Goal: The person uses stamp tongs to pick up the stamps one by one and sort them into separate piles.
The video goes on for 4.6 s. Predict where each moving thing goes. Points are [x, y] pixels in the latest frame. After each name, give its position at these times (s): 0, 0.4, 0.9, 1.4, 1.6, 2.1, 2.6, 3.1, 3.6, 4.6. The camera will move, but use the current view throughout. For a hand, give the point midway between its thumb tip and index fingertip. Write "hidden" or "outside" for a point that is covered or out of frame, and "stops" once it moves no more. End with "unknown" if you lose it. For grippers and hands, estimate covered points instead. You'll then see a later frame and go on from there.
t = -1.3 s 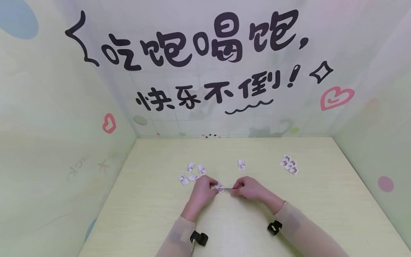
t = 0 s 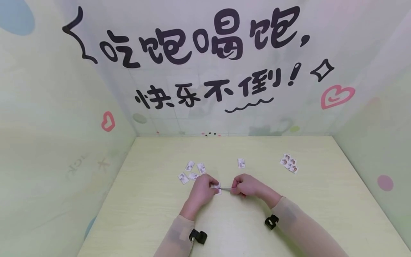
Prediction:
metal stamp tongs: [229, 189] [228, 189] [235, 185] [244, 181] [245, 181] [250, 177] [256, 170] [255, 171] [257, 172] [225, 172]
white and purple stamp: [217, 188] [218, 187] [224, 181] [233, 177] [234, 177] [240, 171] [246, 164] stops
left hand: [212, 187] [212, 186] [200, 175] [196, 168] stops
right hand: [226, 191] [226, 191] [231, 185] [240, 182] [242, 182] [246, 178] [250, 173] [250, 174] [251, 175] [220, 175]

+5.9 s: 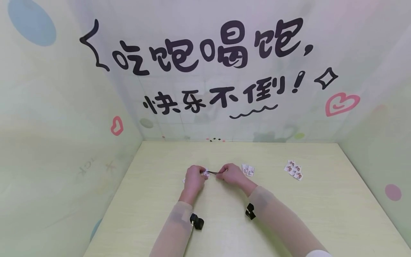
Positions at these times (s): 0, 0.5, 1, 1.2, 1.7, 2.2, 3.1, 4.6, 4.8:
metal stamp tongs: [215, 173] [215, 174] [216, 175] [218, 175] [234, 188] [234, 187] [234, 188] [239, 187] [240, 187]
white and purple stamp: [205, 173] [206, 173] [206, 173] [209, 174] [224, 184] [225, 184] [225, 185] [228, 183] [229, 183]
left hand: [200, 173] [200, 173] [201, 172] [203, 173] [217, 184] [218, 187] [218, 186] [190, 181] [191, 180]
right hand: [211, 175] [210, 177] [211, 176] [214, 177] [230, 191] [231, 190] [231, 191] [235, 188] [236, 188]

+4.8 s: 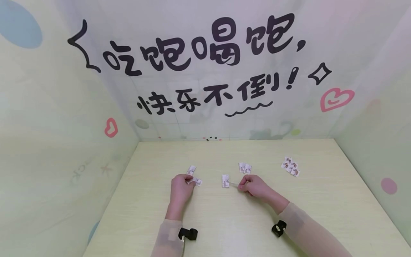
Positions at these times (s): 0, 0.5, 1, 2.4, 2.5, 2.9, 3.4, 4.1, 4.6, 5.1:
metal stamp tongs: [236, 186] [236, 185] [239, 183] [260, 178] [260, 178] [261, 178] [261, 177] [252, 172] [220, 181] [211, 182]
white and purple stamp: [225, 181] [225, 181] [228, 178] [250, 171] stops
right hand: [232, 187] [232, 186] [235, 185] [255, 180] [256, 181] [256, 180] [257, 180] [248, 176] [215, 183] [207, 184]

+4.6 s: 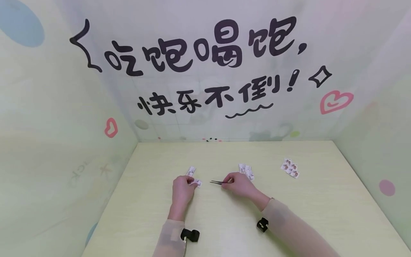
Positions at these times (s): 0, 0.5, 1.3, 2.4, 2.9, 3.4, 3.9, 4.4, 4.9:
metal stamp tongs: [220, 183] [211, 183] [208, 185] [210, 184] [225, 192] [224, 190] [222, 190] [227, 190] [227, 190]
white and purple stamp: [196, 183] [197, 183] [197, 184] [199, 182] [213, 188] [212, 189] [212, 191] [216, 187] [217, 187]
left hand: [190, 181] [189, 181] [188, 182] [190, 181] [206, 186] [206, 188] [205, 188] [210, 187] [210, 189]
right hand: [216, 184] [207, 185] [204, 187] [207, 186] [221, 193] [220, 194] [218, 192] [223, 194] [223, 194]

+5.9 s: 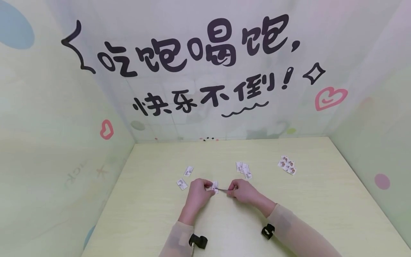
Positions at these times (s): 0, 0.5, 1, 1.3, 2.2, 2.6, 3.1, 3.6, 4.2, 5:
metal stamp tongs: [225, 190] [228, 189] [233, 186] [236, 185] [245, 182] [250, 182] [252, 182] [252, 181] [253, 182] [248, 176]
white and purple stamp: [214, 188] [218, 185] [222, 181] [225, 180] [235, 177] [239, 177] stops
left hand: [207, 187] [202, 184] [189, 180] [190, 181] [182, 183] [177, 184] stops
right hand: [221, 192] [224, 191] [229, 187] [231, 187] [241, 185] [245, 184] [247, 184] [247, 183] [247, 183] [244, 180]

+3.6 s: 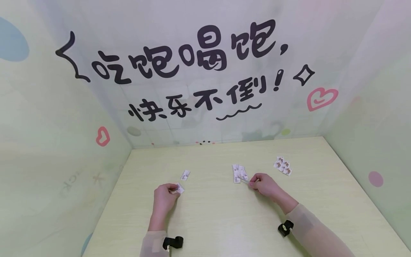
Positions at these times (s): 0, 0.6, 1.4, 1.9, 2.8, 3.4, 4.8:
metal stamp tongs: [248, 183] [248, 183] [243, 177] [218, 182] [191, 186] [191, 188] [189, 191]
right hand: [243, 184] [243, 185] [240, 181] [213, 184] [186, 189] [186, 190] [185, 194]

